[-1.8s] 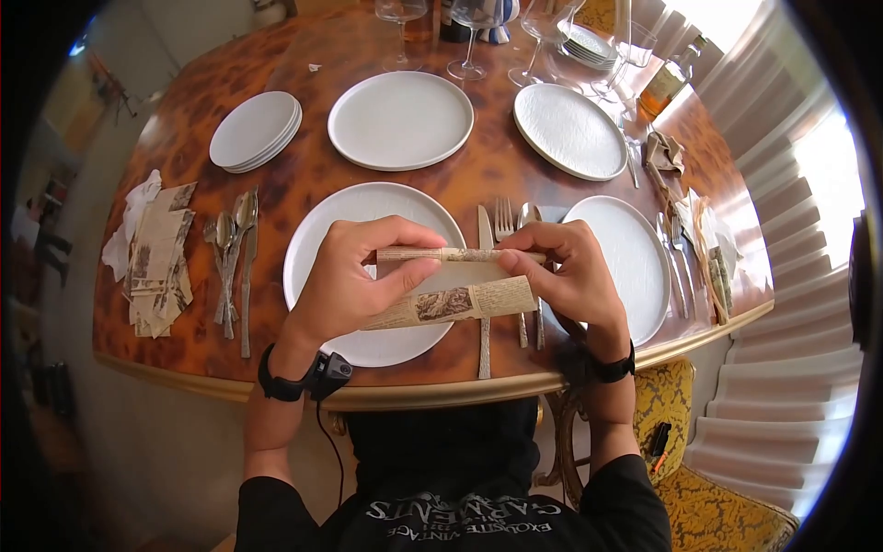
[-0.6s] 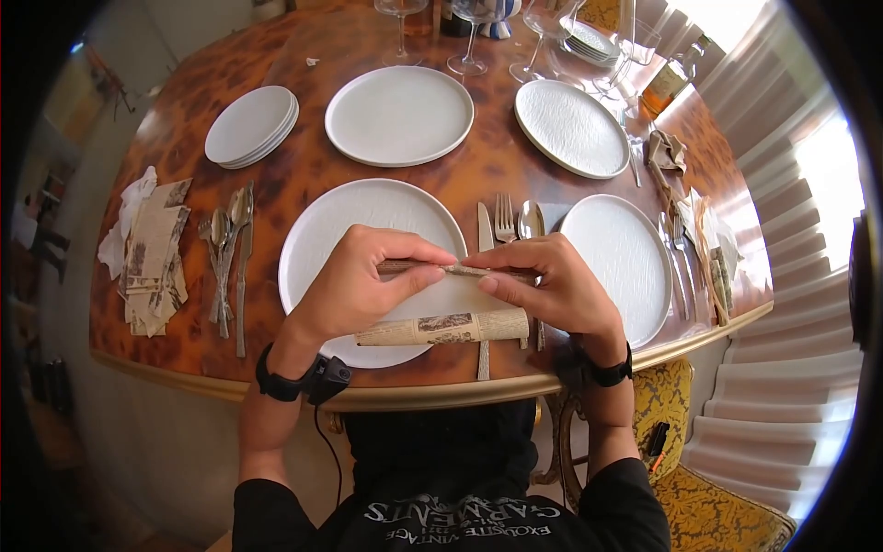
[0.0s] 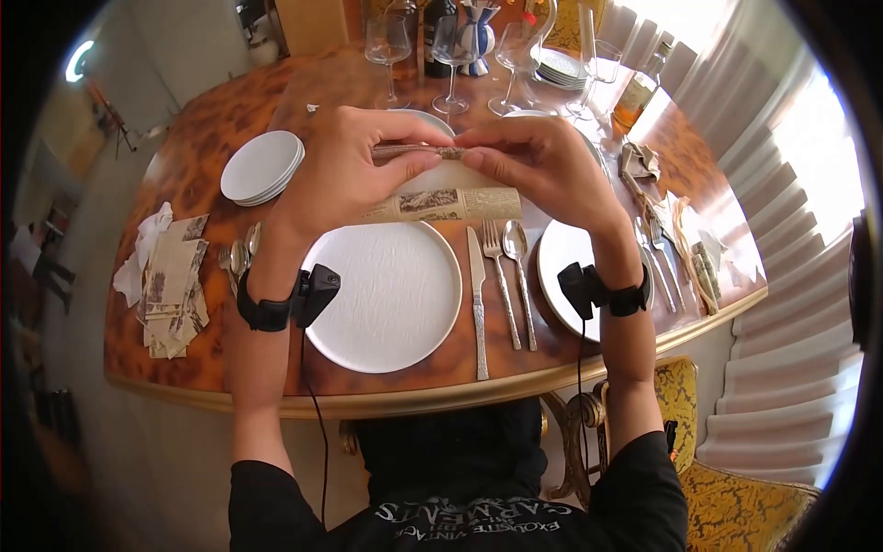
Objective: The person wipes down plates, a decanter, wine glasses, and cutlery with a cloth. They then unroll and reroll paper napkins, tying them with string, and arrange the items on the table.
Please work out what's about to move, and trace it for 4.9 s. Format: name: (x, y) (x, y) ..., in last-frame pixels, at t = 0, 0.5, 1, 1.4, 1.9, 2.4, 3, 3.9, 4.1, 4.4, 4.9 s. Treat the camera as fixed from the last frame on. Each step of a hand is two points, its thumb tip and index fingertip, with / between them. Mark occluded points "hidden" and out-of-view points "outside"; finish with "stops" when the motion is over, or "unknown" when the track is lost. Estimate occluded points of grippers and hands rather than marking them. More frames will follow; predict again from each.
newsprint-patterned paper napkin: (441, 181) (444, 199) (456, 191) (423, 159) (392, 137) (338, 134) (322, 127) (320, 115) (310, 112) (321, 113) (329, 120)
left hand: (435, 163)/(446, 145) (435, 172)/(449, 156) (437, 164)/(453, 137) (396, 128)/(413, 105) (361, 109)/(378, 85) (313, 109)/(329, 84) (295, 104)/(311, 76) (289, 97)/(302, 73) (282, 96)/(295, 73) (291, 102)/(302, 76) (300, 106)/(311, 82)
right hand: (472, 165)/(461, 148) (490, 182)/(480, 159) (659, 272)/(661, 262) (650, 285)/(653, 269) (648, 203)/(646, 205) (600, 172)/(599, 155) (599, 166)/(596, 150) (592, 43)/(612, 34) (583, 31)/(603, 25) (584, 36)/(597, 28) (575, 30)/(586, 26)

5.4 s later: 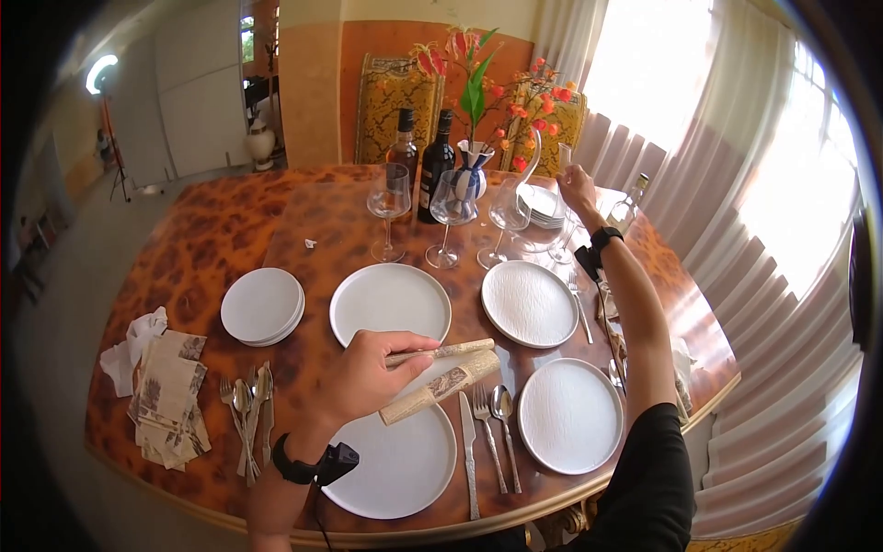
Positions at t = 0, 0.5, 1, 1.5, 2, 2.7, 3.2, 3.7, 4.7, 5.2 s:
newsprint-patterned paper napkin: (439, 373) (437, 373) (431, 374) (430, 373) (430, 375) (425, 386) (420, 384) (293, 334) (353, 346) (328, 461)
left hand: (430, 358)/(436, 343) (428, 361)/(433, 346) (418, 360)/(426, 343) (418, 360)/(426, 341) (417, 360)/(425, 342) (412, 371)/(422, 349) (404, 369)/(415, 344) (268, 326)/(272, 292) (328, 343)/(343, 324) (313, 457)/(318, 442)
right hand: (558, 174)/(567, 173) (559, 170)/(576, 161) (500, 205)/(532, 181) (494, 191)/(524, 173) (475, 181)/(506, 152) (439, 185)/(471, 160) (404, 179)/(426, 142) (376, 191)/(400, 159) (437, 298)/(446, 301) (437, 293)/(437, 295)

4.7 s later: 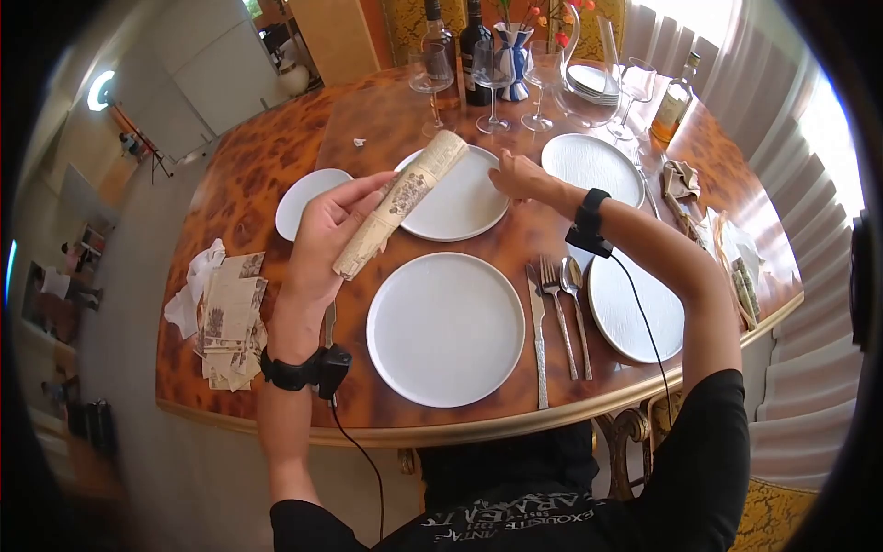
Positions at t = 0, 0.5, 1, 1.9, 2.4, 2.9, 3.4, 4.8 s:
newsprint-patterned paper napkin: (400, 203) (388, 348) (385, 330) (358, 247) (373, 266) (448, 295) (533, 295) (510, 305)
left hand: (372, 200)/(388, 185) (372, 344)/(378, 330) (374, 331)/(381, 316) (344, 251)/(355, 239) (353, 266)/(364, 248) (426, 289)/(434, 272) (519, 281)/(520, 265) (491, 292)/(500, 280)
right hand: (494, 170)/(504, 174) (494, 167)/(495, 171) (512, 290)/(513, 275) (636, 200)/(635, 206) (657, 222)/(659, 203) (678, 244)/(676, 238) (544, 288)/(542, 267) (534, 286)/(520, 276)

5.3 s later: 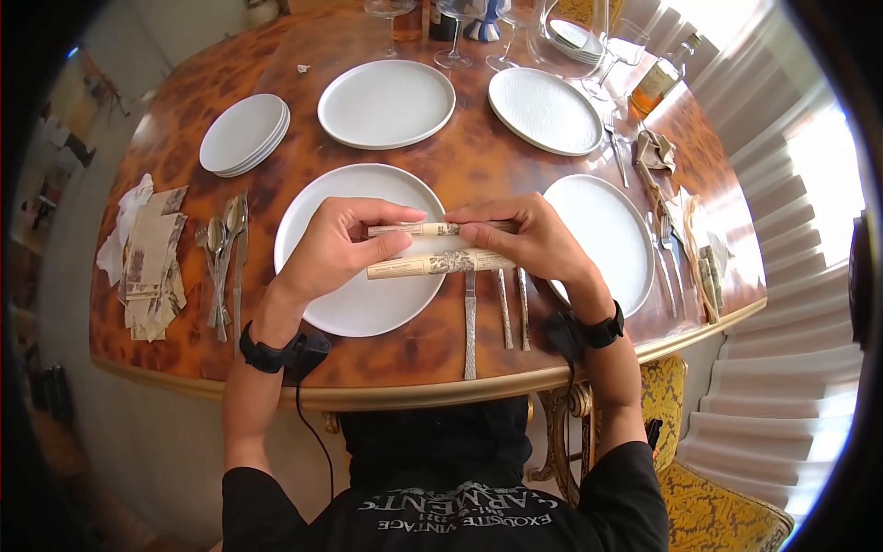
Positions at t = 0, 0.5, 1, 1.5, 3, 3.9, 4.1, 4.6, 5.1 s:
newsprint-patterned paper napkin: (436, 248) (431, 238) (438, 183) (436, 205) (444, 231) (384, 184) (396, 193) (389, 182) (379, 176)
tan raffia string: hidden hidden hidden hidden hidden hidden hidden (700, 247) (728, 208)
left hand: (407, 238)/(421, 218) (404, 219)/(420, 215) (410, 168)/(430, 150) (411, 195)/(424, 181) (424, 243)/(421, 247) (389, 191)/(387, 213) (396, 192)/(397, 215) (386, 182)/(398, 207) (378, 173)/(396, 197)
right hand: (465, 232)/(450, 220) (468, 224)/(454, 216) (501, 174)/(487, 163) (481, 192)/(472, 194) (461, 234)/(453, 221) (704, 198)/(698, 199) (707, 240)/(709, 240) (696, 244)/(700, 244) (734, 192)/(731, 194)

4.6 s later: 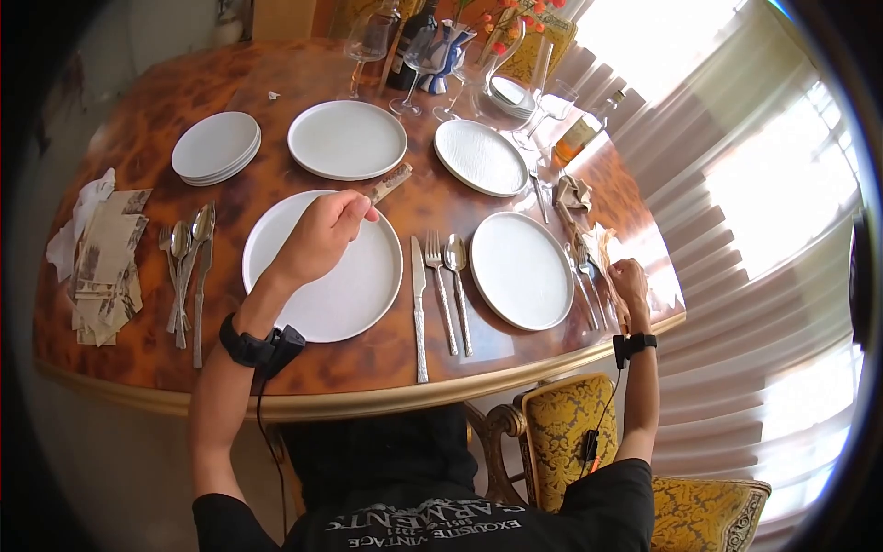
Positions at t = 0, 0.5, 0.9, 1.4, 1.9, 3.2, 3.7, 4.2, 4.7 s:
newsprint-patterned paper napkin: (367, 201) (358, 195) (362, 200) (379, 210) (387, 212) (379, 207) (386, 215) (378, 212) (401, 258)
tan raffia string: (615, 269) (637, 231) (657, 200) (382, 214) (382, 224) (378, 224) (381, 222) (378, 222) (400, 244)
left hand: (367, 200)/(369, 224) (359, 192)/(369, 215) (364, 198)/(374, 222) (373, 214)/(384, 234) (383, 210)/(392, 235) (375, 203)/(388, 228) (377, 205)/(402, 230) (370, 198)/(384, 230) (401, 247)/(392, 272)
right hand: (611, 267)/(615, 267) (643, 217)/(640, 219) (670, 182)/(662, 183) (385, 224)/(391, 222) (397, 239)/(401, 241) (392, 246)/(387, 262) (425, 224)/(428, 252) (428, 228)/(437, 257) (430, 215)/(436, 241)

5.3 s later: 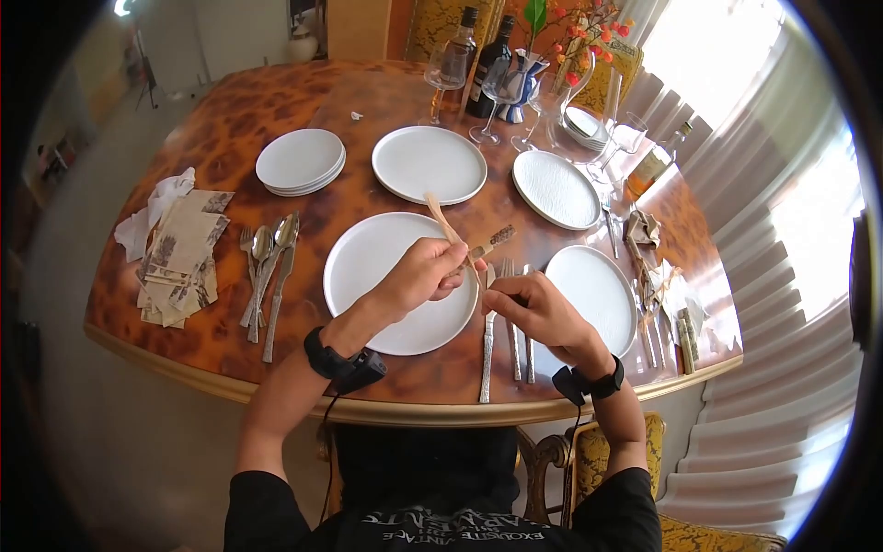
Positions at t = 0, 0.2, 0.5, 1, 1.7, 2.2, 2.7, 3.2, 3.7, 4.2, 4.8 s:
newsprint-patterned paper napkin: (466, 258) (485, 304) (475, 272) (489, 307) (486, 274) (482, 257) (482, 264) (482, 281) (484, 286) (484, 277) (482, 292)
tan raffia string: (469, 259) (486, 293) (471, 268) (491, 298) (485, 267) (486, 256) (488, 253) (486, 258) (486, 259) (475, 265) (486, 267)
left hand: (461, 240)/(478, 272) (487, 283)/(480, 315) (473, 260)/(471, 286) (491, 289)/(477, 318) (483, 262)/(497, 262) (478, 257)/(486, 259) (484, 259)/(488, 254) (483, 263)/(481, 265) (486, 262)/(477, 265) (478, 267)/(470, 274) (482, 273)/(474, 276)
right hand: (490, 296)/(496, 308) (505, 277)/(510, 298) (487, 286)/(499, 286) (503, 284)/(510, 305) (503, 290)/(509, 289) (509, 266)/(511, 262) (505, 257)/(499, 255) (505, 252)/(496, 254) (504, 249)/(495, 255) (494, 274)/(490, 273) (490, 279)/(485, 284)

